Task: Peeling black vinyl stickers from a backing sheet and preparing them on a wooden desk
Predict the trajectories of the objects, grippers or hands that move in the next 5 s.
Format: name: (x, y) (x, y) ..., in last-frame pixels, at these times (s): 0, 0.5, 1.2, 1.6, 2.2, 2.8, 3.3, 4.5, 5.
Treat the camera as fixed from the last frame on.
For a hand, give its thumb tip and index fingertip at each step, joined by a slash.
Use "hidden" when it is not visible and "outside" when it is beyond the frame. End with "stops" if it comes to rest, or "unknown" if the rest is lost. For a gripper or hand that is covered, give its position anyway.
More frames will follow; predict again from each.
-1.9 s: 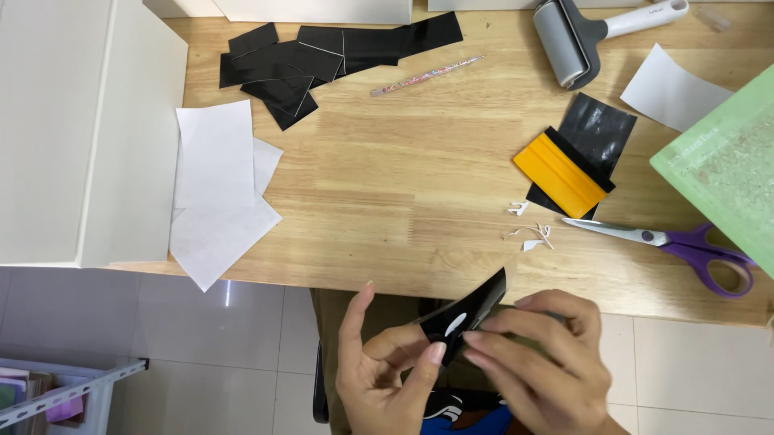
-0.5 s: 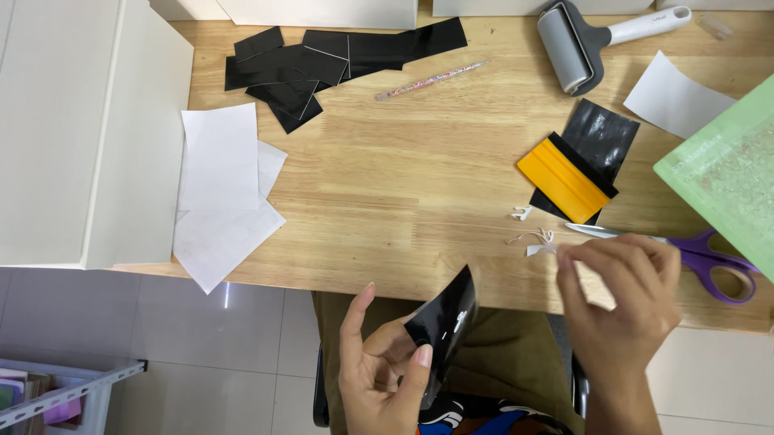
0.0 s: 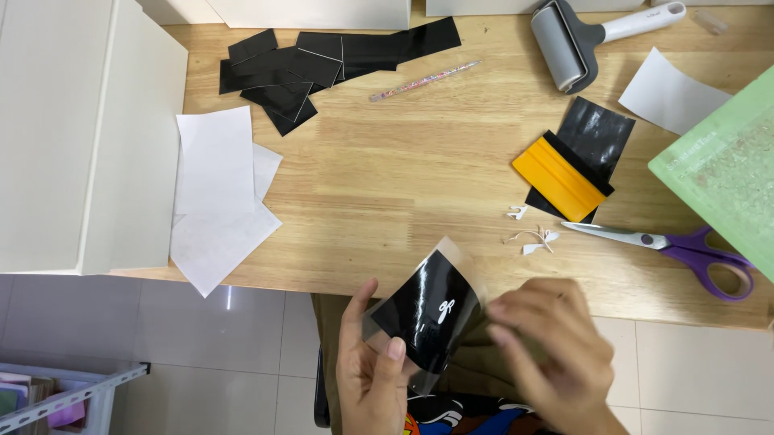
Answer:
black vinyl sticker on clear transfer film: (427, 314) (447, 330) (442, 340) (442, 342) (439, 341) (437, 339) (436, 332) (430, 337) (436, 330)
left hand: (400, 339)/(372, 282) (422, 363)/(390, 314) (422, 364)/(394, 325) (430, 370)/(404, 339) (424, 370)/(394, 338) (424, 370)/(389, 337) (415, 359)/(372, 312) (410, 354)/(379, 307) (395, 354)/(365, 308)
right hand: (490, 324)/(493, 309) (462, 333)/(460, 324) (467, 334)/(461, 325) (470, 330)/(460, 323) (468, 334)/(459, 326) (463, 324)/(460, 323) (478, 315)/(474, 316) (478, 319)/(470, 318) (514, 280)/(510, 282)

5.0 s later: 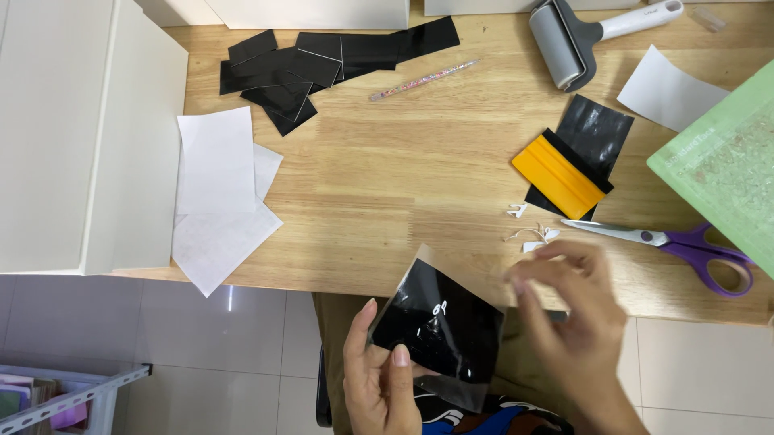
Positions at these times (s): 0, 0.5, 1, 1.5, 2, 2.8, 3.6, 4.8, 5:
black vinyl sticker on clear transfer film: (438, 326) (430, 318) (443, 340) (445, 345) (444, 345) (434, 326) (448, 334) (440, 326) (439, 328)
left hand: (398, 350)/(368, 305) (396, 336)/(363, 283) (421, 359)/(390, 309) (430, 366)/(416, 331) (421, 365)/(392, 317) (401, 349)/(369, 294) (422, 346)/(402, 292) (410, 339)/(393, 285) (413, 341)/(395, 286)
right hand: (515, 275)/(511, 278) (547, 263)/(532, 243) (462, 324)/(465, 314) (468, 320)/(462, 313) (470, 324)/(468, 322) (505, 311)/(503, 297) (477, 312)/(474, 310) (482, 314)/(483, 315) (472, 319)/(474, 317)

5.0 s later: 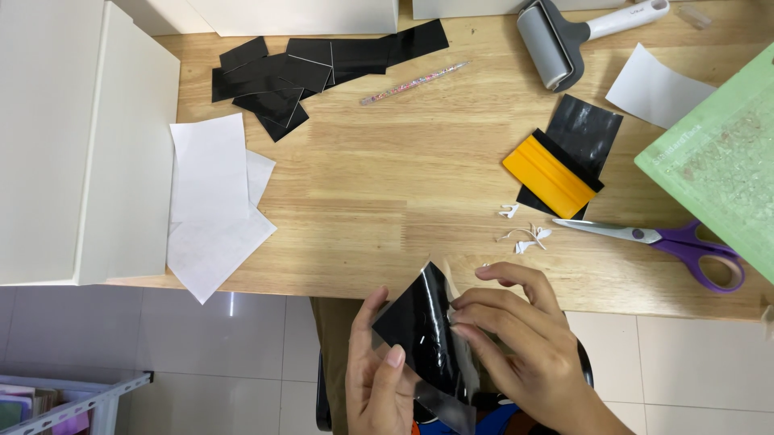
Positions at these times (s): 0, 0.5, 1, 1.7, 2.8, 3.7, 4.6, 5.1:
black vinyl sticker on clear transfer film: (426, 334) (427, 331) (423, 323) (427, 329) (412, 314) (425, 317) (417, 305) (421, 310)
left hand: (401, 347)/(383, 292) (407, 356)/(392, 294) (396, 350)/(384, 292) (405, 355)/(423, 318) (392, 346)/(415, 324) (411, 352)/(425, 374) (395, 339)/(408, 307) (403, 341)/(419, 310)
right hand: (456, 325)/(459, 322) (464, 325)/(461, 324) (500, 300)/(493, 299) (469, 355)/(454, 359) (480, 332)/(483, 331) (444, 336)/(444, 341) (563, 261)/(533, 256) (488, 299)/(490, 295)

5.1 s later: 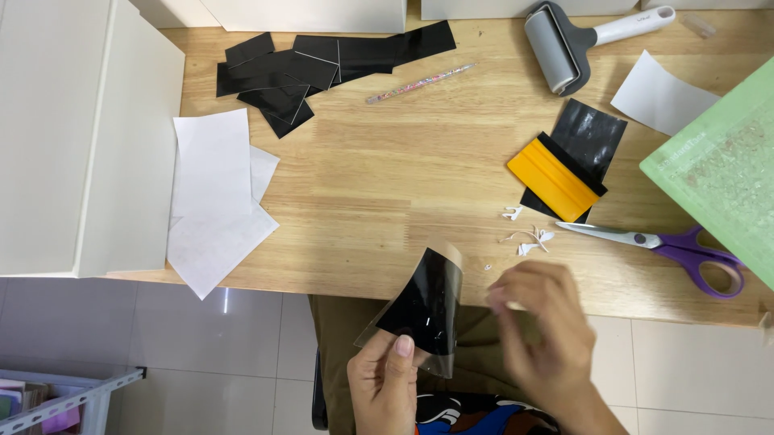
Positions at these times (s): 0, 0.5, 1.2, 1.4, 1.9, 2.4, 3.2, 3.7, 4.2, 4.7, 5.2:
black vinyl sticker on clear transfer film: (423, 307) (437, 321) (440, 326) (441, 318) (428, 308) (424, 323) (414, 327) (469, 272) (437, 276) (445, 270) (427, 269)
left hand: (406, 338)/(421, 307) (427, 355)/(441, 356) (434, 352)/(443, 326) (430, 350)/(450, 349) (400, 325)/(408, 314) (387, 318)/(408, 299) (326, 307)/(365, 286) (445, 358)/(434, 333) (461, 338)/(463, 336) (425, 327)/(433, 327) (431, 330)/(436, 328)
right hand: (492, 297)/(494, 293) (449, 335)/(452, 330) (455, 323)/(456, 323) (454, 324)/(457, 324) (578, 255)/(585, 264) (526, 283)/(530, 255) (493, 335)/(488, 345) (513, 301)/(501, 319) (481, 316)/(480, 312) (468, 334)/(480, 319) (460, 331)/(460, 331)

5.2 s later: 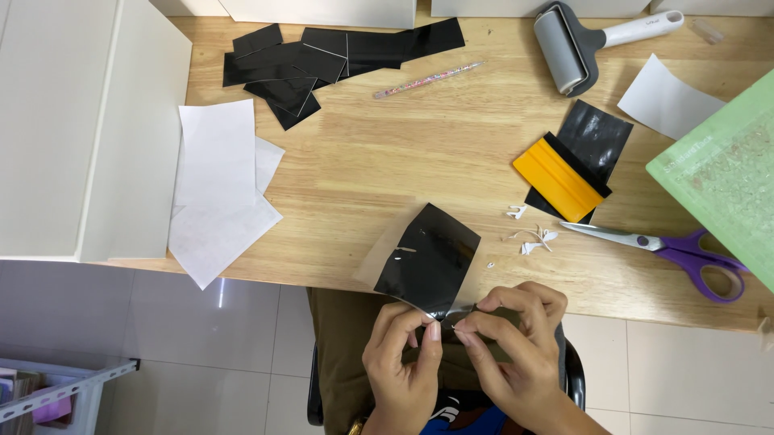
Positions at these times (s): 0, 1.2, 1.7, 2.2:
black vinyl sticker on clear transfer film: (428, 262) (394, 269) (395, 268) (402, 252)
left hand: (431, 324)/(437, 321) (392, 338)/(401, 338) (399, 335)/(399, 332) (401, 317)/(402, 320)
right hand: (460, 325)/(460, 325) (393, 335)/(392, 326) (396, 336)/(390, 328) (398, 306)/(391, 309)

